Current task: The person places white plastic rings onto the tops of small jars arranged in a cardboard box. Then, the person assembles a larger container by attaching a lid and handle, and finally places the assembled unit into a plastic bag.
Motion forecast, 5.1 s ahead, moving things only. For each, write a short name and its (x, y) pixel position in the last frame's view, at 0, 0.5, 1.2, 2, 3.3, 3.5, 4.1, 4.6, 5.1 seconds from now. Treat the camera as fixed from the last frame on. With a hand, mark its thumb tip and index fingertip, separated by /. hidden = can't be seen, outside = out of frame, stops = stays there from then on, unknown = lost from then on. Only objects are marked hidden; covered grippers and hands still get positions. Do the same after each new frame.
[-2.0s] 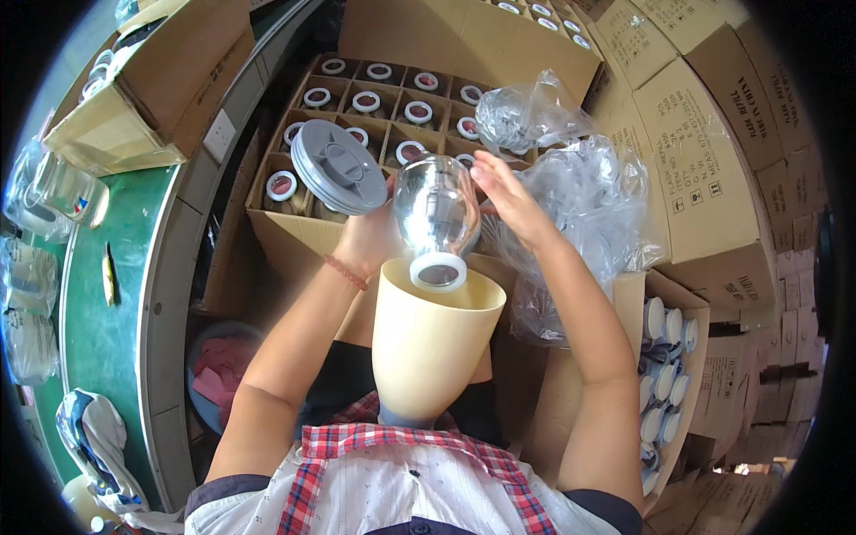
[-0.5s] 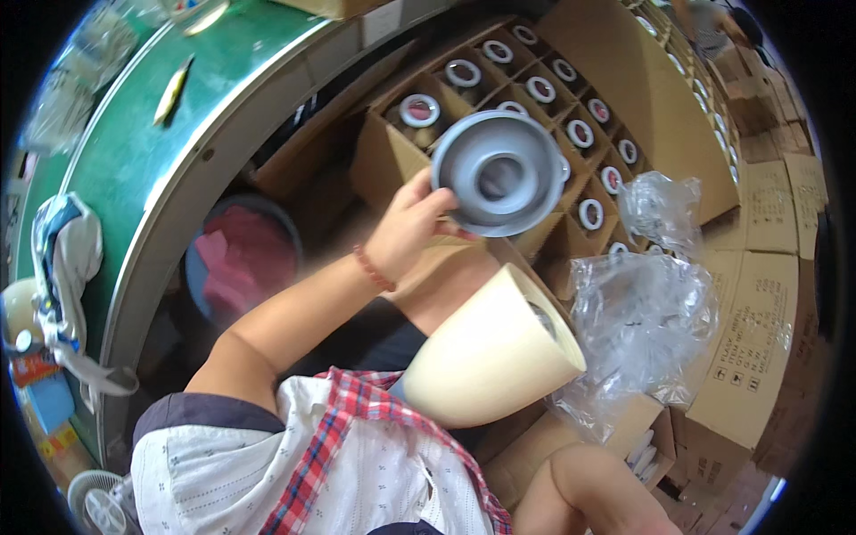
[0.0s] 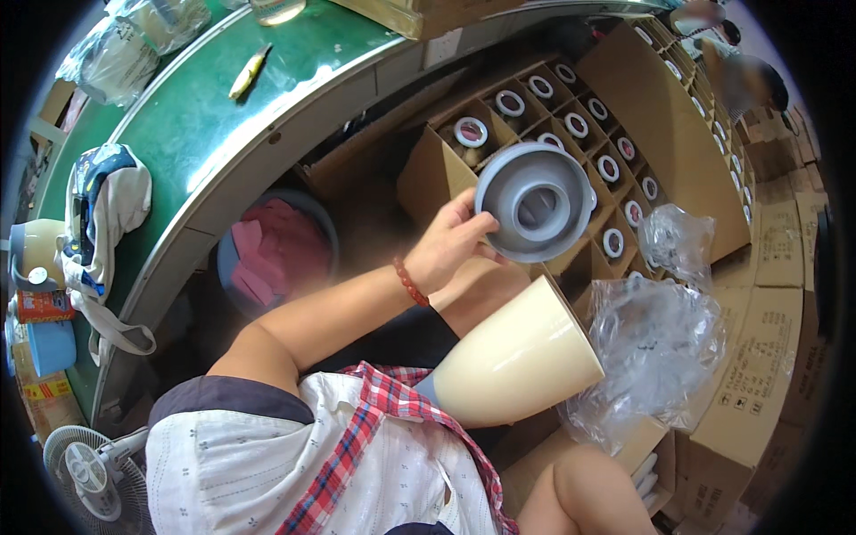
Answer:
cream flask body with handle: (511, 358) (511, 358) (511, 358) (511, 358) (513, 371) (488, 360) (475, 359) (471, 362) (479, 369)
grey round screw lid: (534, 202) (523, 190) (577, 209) (592, 297) (584, 337) (566, 326) (548, 318) (535, 326) (548, 338)
left hand: (491, 217)/(501, 197) (489, 218)/(498, 184) (532, 242)/(548, 205) (564, 279)/(566, 275) (575, 334)/(588, 324) (547, 300)/(553, 313) (527, 272)/(533, 294) (543, 278)/(561, 285) (558, 315)/(567, 320)

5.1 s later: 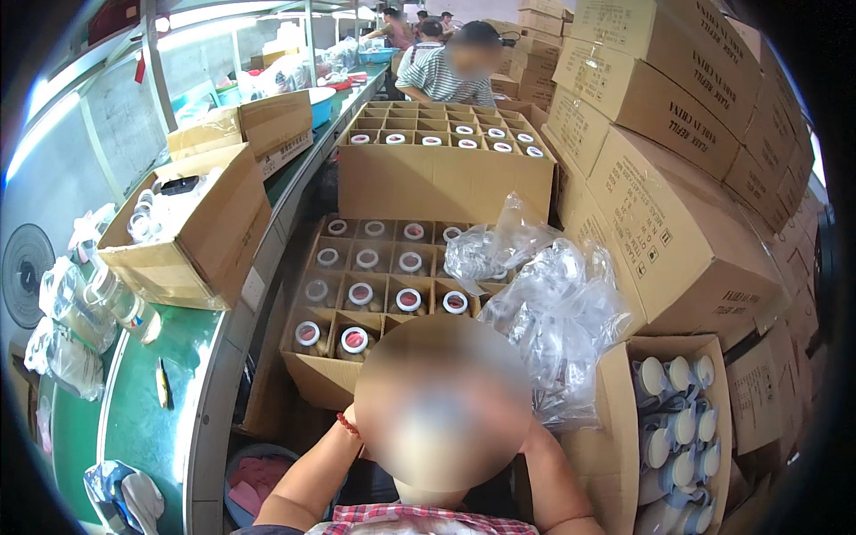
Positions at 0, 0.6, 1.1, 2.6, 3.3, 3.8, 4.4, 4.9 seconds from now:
cream flask body with handle: (431, 457) (432, 459) (437, 456) (478, 439) (478, 433) (453, 497) (440, 445) (442, 439)
grey round screw lid: (433, 408) (436, 408) (442, 404) (484, 396) (484, 399) (475, 450) (455, 392) (452, 390)
clear plastic bag: (492, 247) (492, 247) (492, 247) (492, 247) (492, 247) (492, 247) (492, 247) (420, 227)
left hand: (414, 394)/(426, 390) (395, 392)/(406, 394) (409, 393)/(422, 407) (478, 410)/(480, 397) (465, 417)/(467, 408) (454, 414)/(463, 410) (391, 419)/(390, 433) (416, 354)/(401, 315)
right hand: (472, 389)/(455, 378) (467, 404)/(459, 379) (480, 387)/(457, 378) (478, 348)/(438, 354) (480, 367)/(448, 376) (483, 453)/(487, 435) (498, 301)/(500, 274) (445, 244)/(443, 261)

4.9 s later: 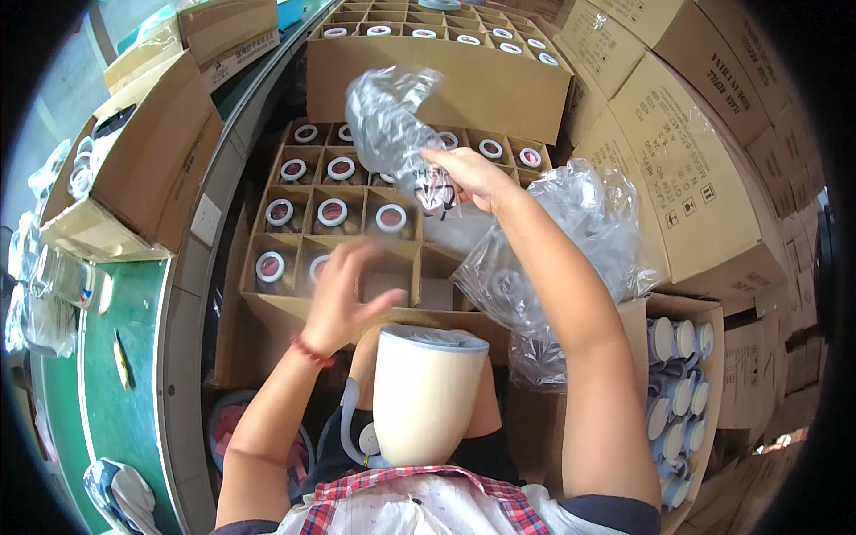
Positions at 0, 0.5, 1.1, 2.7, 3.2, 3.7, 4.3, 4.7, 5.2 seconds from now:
cream flask body with handle: (425, 399) (425, 399) (425, 399) (425, 399) (425, 399) (425, 399) (420, 395) (384, 423) (29, 356)
grey round screw lid: (435, 338) (435, 338) (435, 338) (435, 338) (435, 338) (435, 338) (425, 331) (345, 328) hidden
clear plastic bag: (399, 131) (391, 195) (422, 261) (451, 298) (433, 313) (426, 362) (404, 354) (377, 420) (26, 346)
cream flask body with handle: hidden hidden hidden hidden hidden hidden hidden (671, 331) (676, 362)
left hand: (394, 297)/(373, 247) (364, 242)/(371, 230) (358, 349)/(361, 338) (350, 361)/(349, 362) (339, 367)/(344, 368) (333, 428)/(343, 432) (358, 462)/(376, 444) (352, 482)/(349, 466) (37, 366)/(40, 367)
right hand: (431, 153)/(427, 174) (411, 270)/(406, 190) (491, 350)/(491, 352) (498, 396)/(503, 395) (493, 394)/(495, 388) (490, 446)/(484, 442) (592, 422)/(589, 420) (660, 333)/(671, 306) (691, 348)/(708, 306)

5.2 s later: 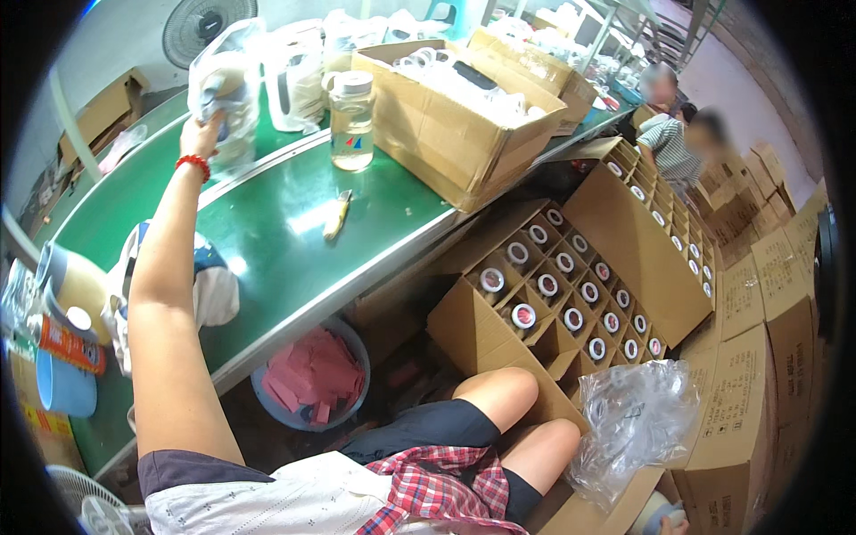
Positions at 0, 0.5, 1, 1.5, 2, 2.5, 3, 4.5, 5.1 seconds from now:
clear plastic bag: (225, 87) (220, 108) stops
cream flask body with handle: (655, 516) (675, 443) (499, 446) (501, 464) (529, 453) (523, 455) (513, 455) (519, 441) (519, 441)
grey round screw lid: hidden (654, 381) (557, 410) (568, 423) (604, 407) (588, 413) (575, 417) (480, 268) (479, 288)
silvered glass liner with white ring: (523, 317) (523, 317) (523, 317) (523, 317) (523, 317) (523, 317) (523, 317) (523, 317) (569, 313)
left hand: (222, 111)/(216, 116) (318, 97)/(293, 86) (544, 396)/(534, 406) (557, 388)/(566, 400) (587, 409)/(610, 381) (574, 485)/(604, 437) (567, 382)/(573, 387) (454, 263)/(466, 261) (510, 305)/(521, 312)
right hand: (672, 509)/(695, 492) (696, 517)/(723, 498) (579, 461)/(589, 441) (609, 409)/(584, 389) (595, 365)/(569, 360) (578, 361)/(547, 348) (610, 407)/(587, 392) (537, 336)/(541, 319) (581, 337)/(584, 330)

